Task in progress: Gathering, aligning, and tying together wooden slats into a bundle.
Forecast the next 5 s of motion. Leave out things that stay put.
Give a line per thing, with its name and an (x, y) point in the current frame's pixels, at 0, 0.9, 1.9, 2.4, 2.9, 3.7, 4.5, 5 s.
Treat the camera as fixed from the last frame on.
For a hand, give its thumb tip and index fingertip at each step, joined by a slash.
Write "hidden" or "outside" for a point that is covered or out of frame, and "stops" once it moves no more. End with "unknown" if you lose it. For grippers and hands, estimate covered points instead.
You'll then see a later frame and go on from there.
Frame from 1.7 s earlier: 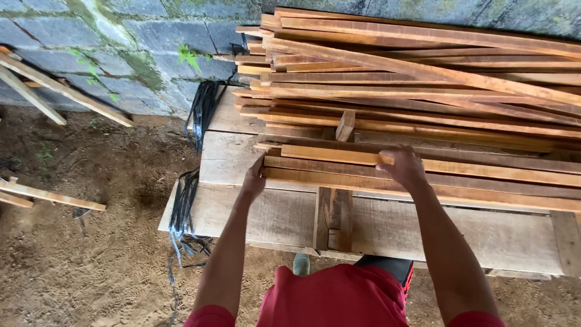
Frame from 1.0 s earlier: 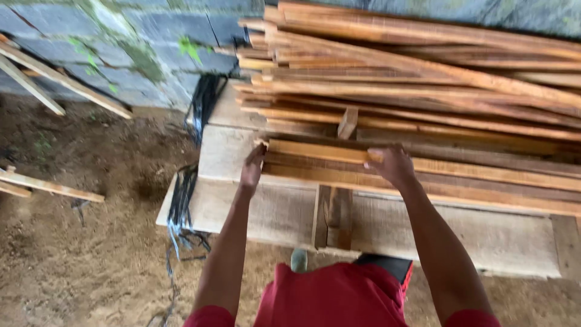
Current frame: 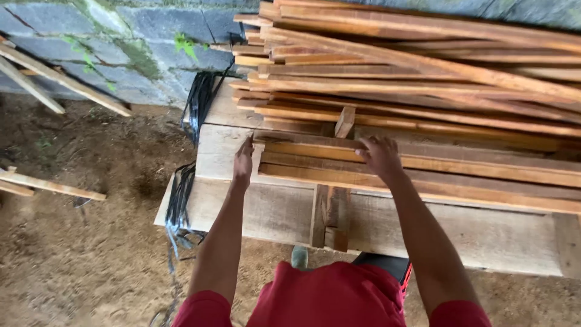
dark brown wooden slat pair: (419, 151) (423, 146) (431, 146) stops
left hand: (255, 145)/(251, 132) (268, 144)/(271, 128) (311, 151)/(301, 126) (302, 149)/(300, 127) (306, 148)/(307, 128) (388, 186)/(397, 133) (393, 189)/(402, 145) (391, 189)/(402, 142)
right hand: (358, 151)/(359, 136) (375, 148)/(375, 134) (382, 157)/(395, 136) (389, 158)/(396, 145) (391, 155)/(397, 142) (476, 188)/(495, 142) (481, 192)/(506, 159) (479, 191)/(501, 159)

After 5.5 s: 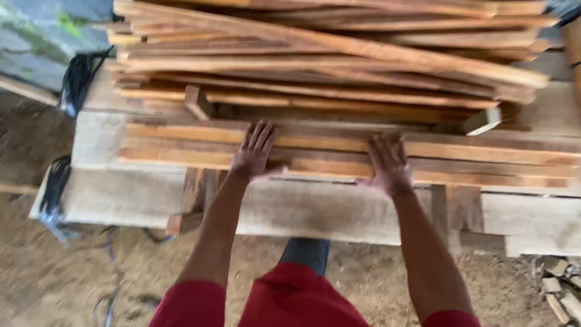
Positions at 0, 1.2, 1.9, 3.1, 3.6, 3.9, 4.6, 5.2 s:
reddish-brown wooden slat pair: (338, 167) (340, 165) (339, 167) (343, 171) (338, 180) (337, 175) (340, 189) (348, 194)
left hand: (283, 169)/(275, 131) (269, 163)/(263, 157) (271, 169)/(264, 163) (269, 176)/(264, 169) (262, 186)/(263, 177) (253, 183)/(259, 170) (246, 195)/(249, 182) (245, 201)/(246, 190)
right hand: (352, 177)/(366, 142) (435, 165)/(419, 169) (438, 176)/(425, 172) (429, 171)/(427, 175) (406, 185)/(442, 183) (388, 193)/(389, 174) (387, 205)/(387, 184) (396, 214)/(398, 208)

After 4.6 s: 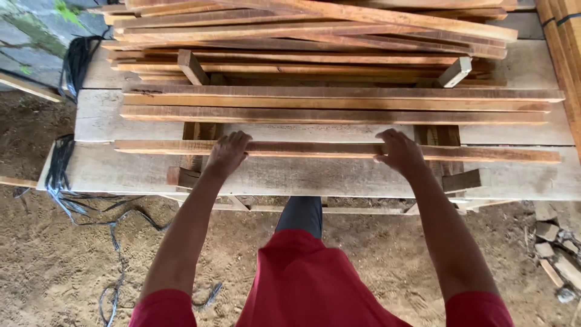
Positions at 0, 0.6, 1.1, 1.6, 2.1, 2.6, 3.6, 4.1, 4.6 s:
reddish-brown wooden slat pair: (334, 150) (342, 156) (345, 157) (344, 161) stops
left hand: (244, 154)/(246, 140) (243, 161)/(244, 150) (310, 164)/(310, 160) (251, 166)/(247, 154) (261, 154)/(250, 158) (264, 109)/(260, 102) (263, 117)/(265, 108) (262, 120)/(264, 109) (259, 130)/(263, 112)
right hand: (378, 158)/(378, 139) (387, 166)/(389, 162) (337, 166)/(336, 158) (385, 174)/(386, 159) (388, 154)/(386, 155) (403, 114)/(402, 122) (420, 114)/(406, 113) (419, 118)/(406, 120) (376, 127)/(377, 115)

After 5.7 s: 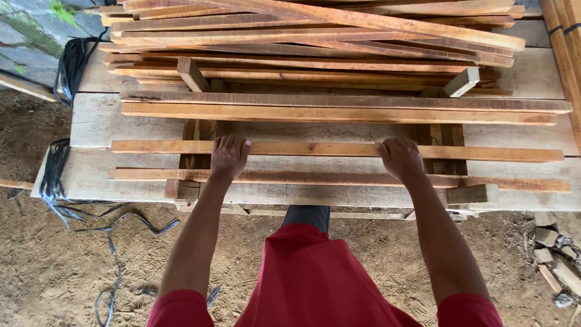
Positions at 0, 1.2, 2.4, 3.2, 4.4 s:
knotted wooden slat pair: (336, 149) (337, 161) stops
yellow-orange wooden slat pair: (339, 114) (339, 114) (337, 115) (334, 126) (331, 142)
left hand: (251, 142)/(244, 143) (231, 148)/(229, 159) (256, 117)/(250, 107) (253, 135)/(254, 119) (255, 135)/(246, 136)
right hand: (379, 146)/(385, 148) (393, 151)/(397, 163) (424, 111)/(407, 111) (369, 130)/(374, 116) (376, 139)/(387, 144)

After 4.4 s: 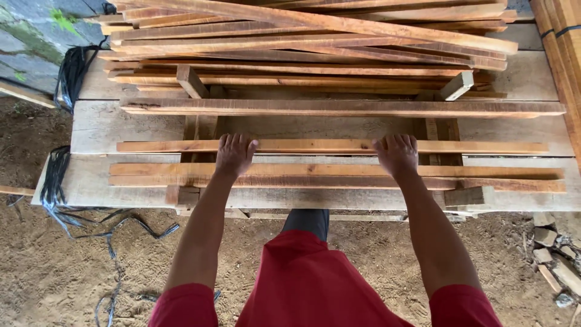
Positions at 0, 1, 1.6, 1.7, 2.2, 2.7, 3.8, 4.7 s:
dark brown wooden slat pair: (341, 108) (341, 108) (341, 108) (341, 108) (339, 110) (343, 117) (337, 125) (338, 138)
left hand: (257, 141)/(247, 142) (252, 151)/(249, 147) (250, 151)/(250, 147) (249, 151)/(250, 146) (265, 110)/(255, 112) (277, 109)/(265, 113) (264, 130)/(262, 114) (263, 131)/(257, 129)
right hand: (376, 143)/(388, 148) (383, 156)/(389, 151) (387, 159)/(397, 153) (388, 159)/(398, 155) (371, 122)/(379, 114) (365, 106)/(386, 116) (370, 131)/(377, 114) (377, 136)/(387, 133)

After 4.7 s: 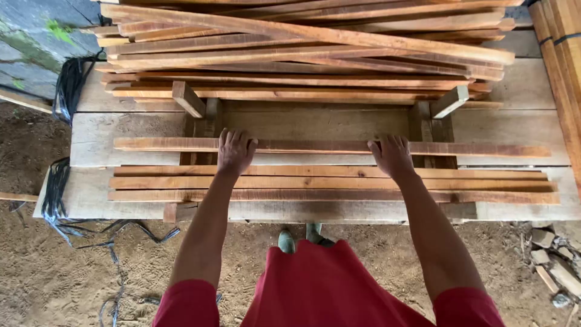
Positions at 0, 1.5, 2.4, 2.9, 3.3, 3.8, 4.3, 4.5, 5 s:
left hand: (255, 143)/(248, 141) (258, 156)/(249, 160) (291, 156)/(278, 151) (294, 167)/(284, 142) (296, 180)/(286, 156) (248, 212)/(261, 195) (132, 141)/(128, 121) (150, 151)/(148, 134) (145, 154)/(143, 138)
right hand: (368, 147)/(379, 144) (370, 156)/(381, 159) (316, 162)/(334, 151) (316, 164)/(325, 144) (312, 166)/(319, 141) (291, 165)/(311, 148) (190, 162)/(200, 133) (186, 161)/(195, 134) (192, 163)/(203, 143)

